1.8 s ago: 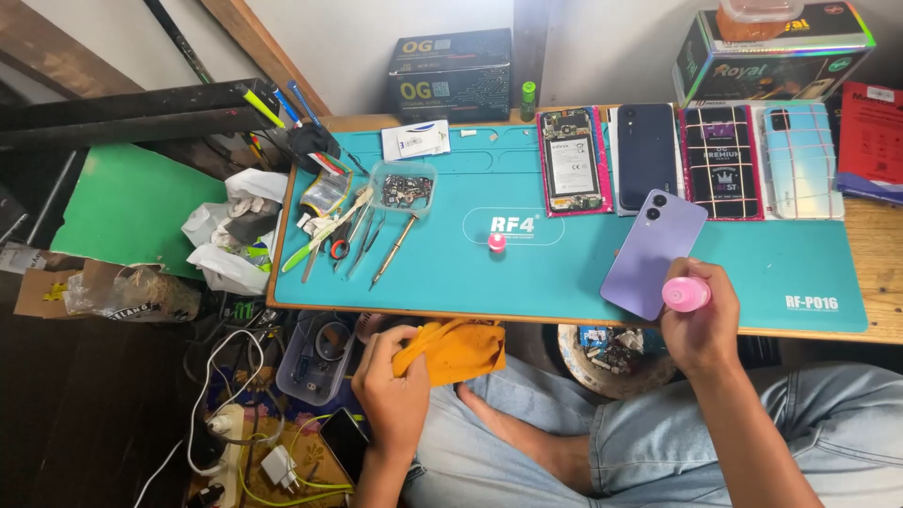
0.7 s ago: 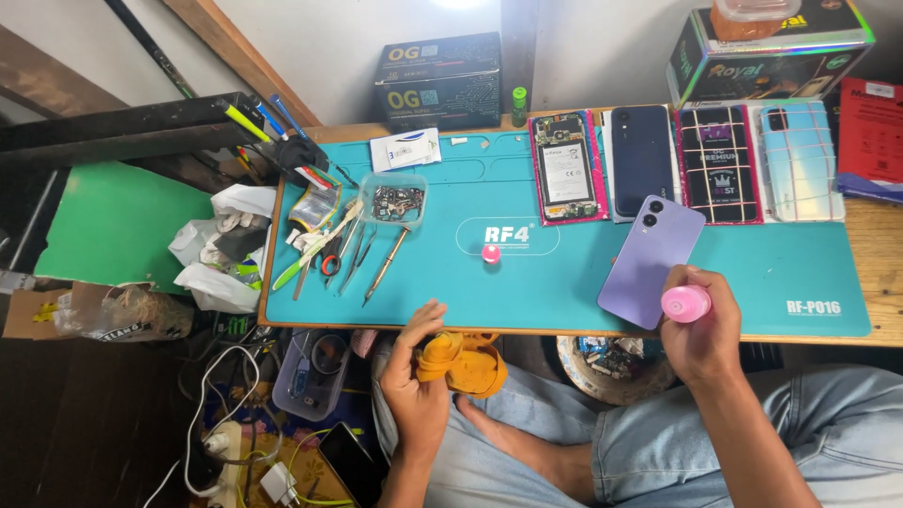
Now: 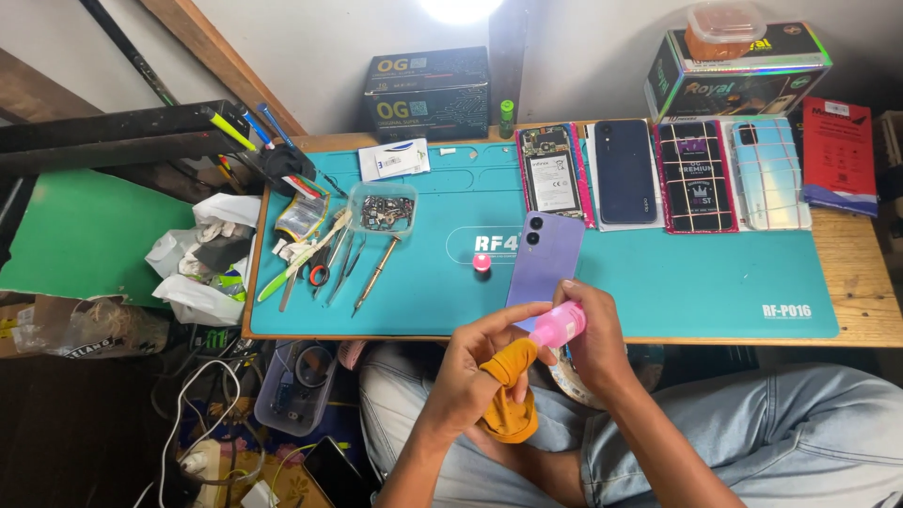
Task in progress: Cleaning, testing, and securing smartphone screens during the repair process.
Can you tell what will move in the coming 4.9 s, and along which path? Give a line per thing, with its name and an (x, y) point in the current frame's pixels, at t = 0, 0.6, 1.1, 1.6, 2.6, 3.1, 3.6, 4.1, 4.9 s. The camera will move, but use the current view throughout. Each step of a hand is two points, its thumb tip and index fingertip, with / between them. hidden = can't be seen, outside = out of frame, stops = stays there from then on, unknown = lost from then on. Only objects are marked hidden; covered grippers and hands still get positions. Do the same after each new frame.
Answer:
purple smartphone: (545, 268) (553, 276) (629, 262) (634, 276) (570, 330) (582, 333) (576, 345) (586, 328) (613, 325)
orange cloth: (509, 392) (514, 392) (518, 364) (504, 340) (531, 382) (549, 388) (542, 385) (549, 394) (519, 340)
pink squeeze bottle: (559, 325) (502, 323) (515, 292) (527, 276) stops
left hand: (527, 361)/(547, 307) (534, 377)/(513, 319) (524, 346)/(522, 287) (527, 276)/(525, 252) (536, 349)/(530, 369) (571, 357)/(563, 344) (562, 356)/(552, 348) (570, 387)/(562, 315) (528, 280)/(534, 255)
right hand: (574, 284)/(565, 319) (608, 265)/(543, 281) (693, 259)/(694, 212) (705, 267)/(705, 230) (589, 328)/(578, 284) (606, 337)/(598, 290) (596, 345)/(585, 300) (609, 329)/(601, 288) (640, 328)/(632, 283)

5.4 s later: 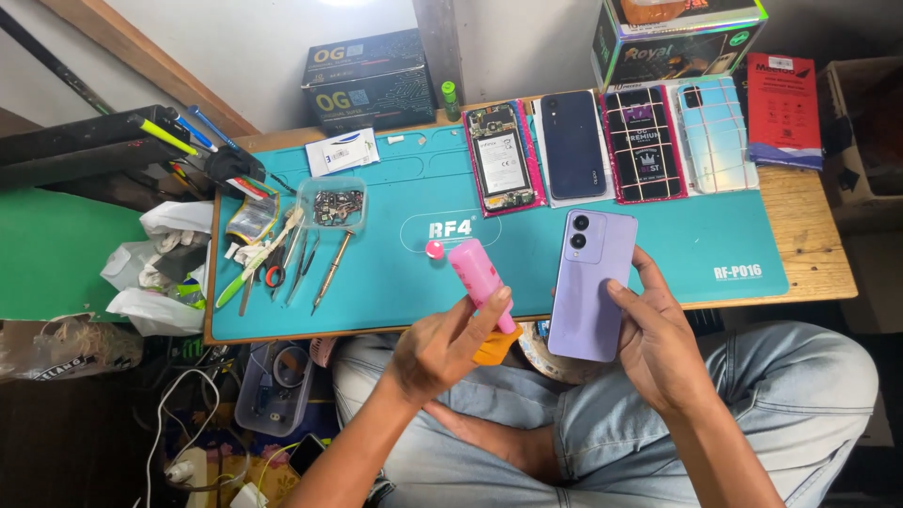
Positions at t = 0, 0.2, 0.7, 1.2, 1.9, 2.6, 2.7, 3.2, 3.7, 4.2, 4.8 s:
purple smartphone: (593, 285) (595, 285) (589, 271) (553, 251) (536, 266) (542, 267) (547, 267) (512, 302) (514, 312) (514, 306) (515, 302)
orange cloth: (494, 344) (484, 336) (463, 315) (492, 359) (510, 347) (500, 338) (501, 349) (491, 329) (486, 334) (507, 339) (501, 341)
pink squeeze bottle: (481, 282) (476, 268) (481, 242) (472, 235) stops
left hand: (486, 313)/(510, 290) (497, 303)/(508, 266) (469, 238)/(476, 217) (505, 321)/(500, 297) (505, 321)/(519, 334) (499, 307)/(507, 313) (503, 323)/(513, 322) (507, 302)/(493, 291) (490, 315)/(490, 316) (521, 318)/(502, 296) (520, 315)/(506, 309)
right hand: (615, 279)/(613, 237) (619, 280)/(617, 238) (643, 254)/(612, 228) (594, 241)/(575, 209) (562, 260)/(564, 223) (564, 267)/(575, 230) (567, 264)/(575, 224) (537, 291)/(526, 253) (536, 299)/(522, 263) (559, 280)/(530, 258) (561, 275)/(527, 253)

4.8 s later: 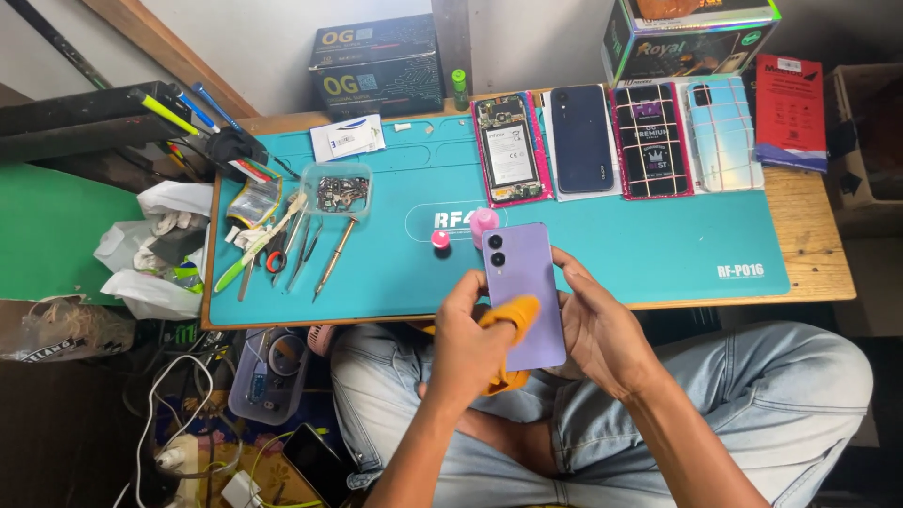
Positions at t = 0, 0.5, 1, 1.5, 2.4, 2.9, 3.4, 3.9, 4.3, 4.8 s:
purple smartphone: (523, 295) (528, 304) (529, 285) (580, 267) (605, 246) (597, 249) (579, 262) (533, 320) (541, 339) (545, 366)
orange cloth: (509, 333) (492, 326) (514, 353) (476, 304) (520, 333) (480, 305) (505, 340) (501, 311) (499, 319) (491, 326)
pink squeeze bottle: (483, 223) (483, 223) (483, 223) (492, 228) (513, 267) (497, 233) (488, 231) stops
left hand: (529, 308)/(515, 302) (507, 308)/(505, 321) (529, 336)/(510, 268) (474, 238)/(471, 205) (519, 299)/(531, 268) (478, 223)/(486, 211) (521, 304)/(498, 281) (513, 282)/(509, 282) (504, 304)/(509, 308) (514, 304)/(490, 322)
right hand: (571, 269)/(537, 246) (560, 280)/(541, 252) (568, 267)/(552, 240) (624, 255)/(610, 221) (653, 239)/(639, 206) (645, 238)/(632, 207) (621, 245)/(604, 217) (561, 292)/(540, 265) (563, 307)/(535, 287) (553, 329)/(526, 310)

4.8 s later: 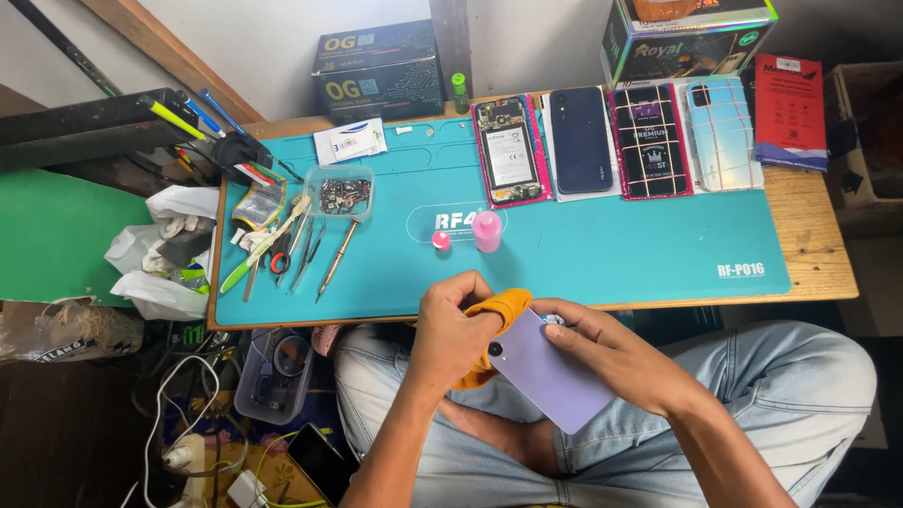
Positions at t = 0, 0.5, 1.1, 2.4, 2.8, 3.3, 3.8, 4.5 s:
purple smartphone: (543, 367) (542, 361) (544, 361) (542, 341) (539, 337) (534, 326) (530, 332) (535, 337)
orange cloth: (490, 327) (514, 341) (476, 338) (482, 336) (484, 348) (497, 348) (509, 334) (496, 338)
left hand: (512, 306)/(489, 323) (522, 347)/(499, 309) (479, 322)/(506, 315) (480, 320)/(501, 289) (484, 324)/(504, 282) (510, 347)/(510, 274) (525, 329)/(508, 308) (507, 310)/(478, 257)
right hand: (551, 330)/(525, 311) (566, 332)/(527, 313) (557, 339)/(528, 310) (550, 318)/(534, 285) (553, 316)/(539, 281) (553, 306)/(539, 272) (551, 321)/(538, 279) (560, 306)/(538, 277)

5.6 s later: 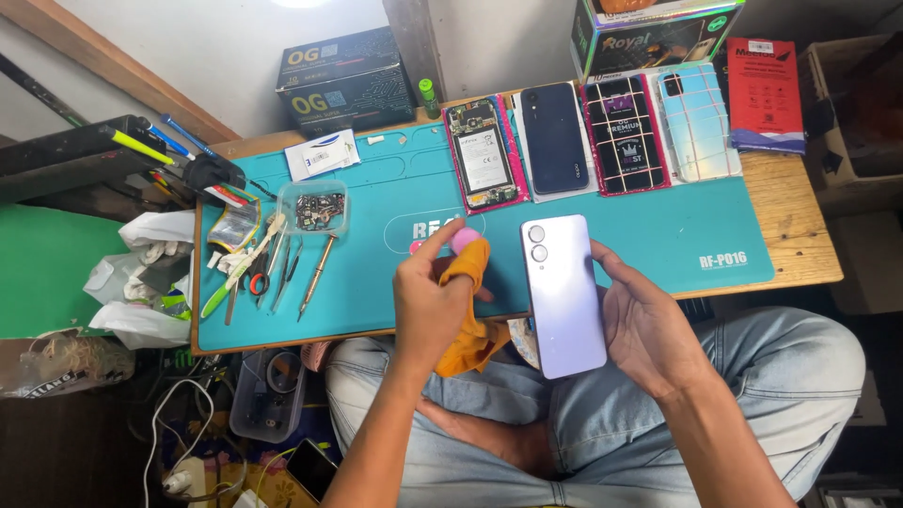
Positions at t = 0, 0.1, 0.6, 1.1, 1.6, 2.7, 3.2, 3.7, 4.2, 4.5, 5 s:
purple smartphone: (563, 295) (567, 286) (580, 274) (577, 269) (529, 307) (513, 321) (520, 351) (528, 380) (523, 326) (527, 324) (509, 294)
orange cloth: (470, 317) (480, 313) (458, 321) (459, 307) (499, 361) (499, 376) (482, 342) (480, 338) (518, 379) (507, 388) (511, 366)
left hand: (476, 255)/(464, 223) (494, 278)/(454, 229) (444, 243)/(451, 216) (445, 238)/(452, 214) (521, 314)/(490, 277) (518, 346)/(441, 270) (505, 332)/(487, 297) (483, 328)/(486, 326) (541, 378)/(475, 286) (515, 384)/(508, 311) (529, 356)/(493, 288)
right hand: (616, 258)/(584, 240) (623, 252)/(590, 233) (628, 240)/(597, 220) (620, 238)/(593, 215) (575, 257)/(541, 246) (561, 268)/(512, 266) (566, 298)/(545, 293) (565, 309)/(544, 315) (566, 274)/(523, 269) (556, 288)/(522, 270) (545, 271)/(522, 246)

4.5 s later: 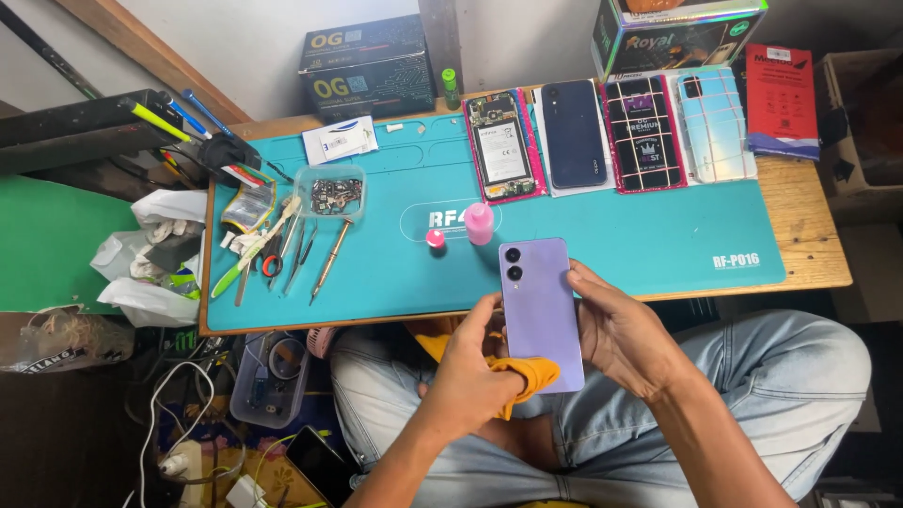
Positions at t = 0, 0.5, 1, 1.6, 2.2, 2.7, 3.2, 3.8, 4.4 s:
purple smartphone: (542, 315) (525, 284) (541, 290) (530, 354) (532, 346) (539, 305) (567, 303) (588, 310) (610, 306)
orange cloth: (521, 377) (526, 355) (503, 360) (476, 324) (467, 332) (516, 370) (461, 349) (472, 343) (480, 325)
left hand: (529, 373)/(524, 301) (544, 345)/(510, 277) (517, 336)/(514, 301) (487, 299)/(487, 300) (476, 310)/(502, 287) (539, 380)/(514, 277) (465, 312)/(452, 265) (461, 323)/(454, 322) (471, 337)/(456, 330)
right hand: (573, 280)/(538, 261) (564, 262)/(539, 237) (580, 260)/(551, 241) (547, 307)/(515, 293) (550, 295)/(521, 274) (569, 271)/(538, 253) (600, 268)/(562, 245) (654, 252)/(593, 239) (685, 255)/(621, 240)

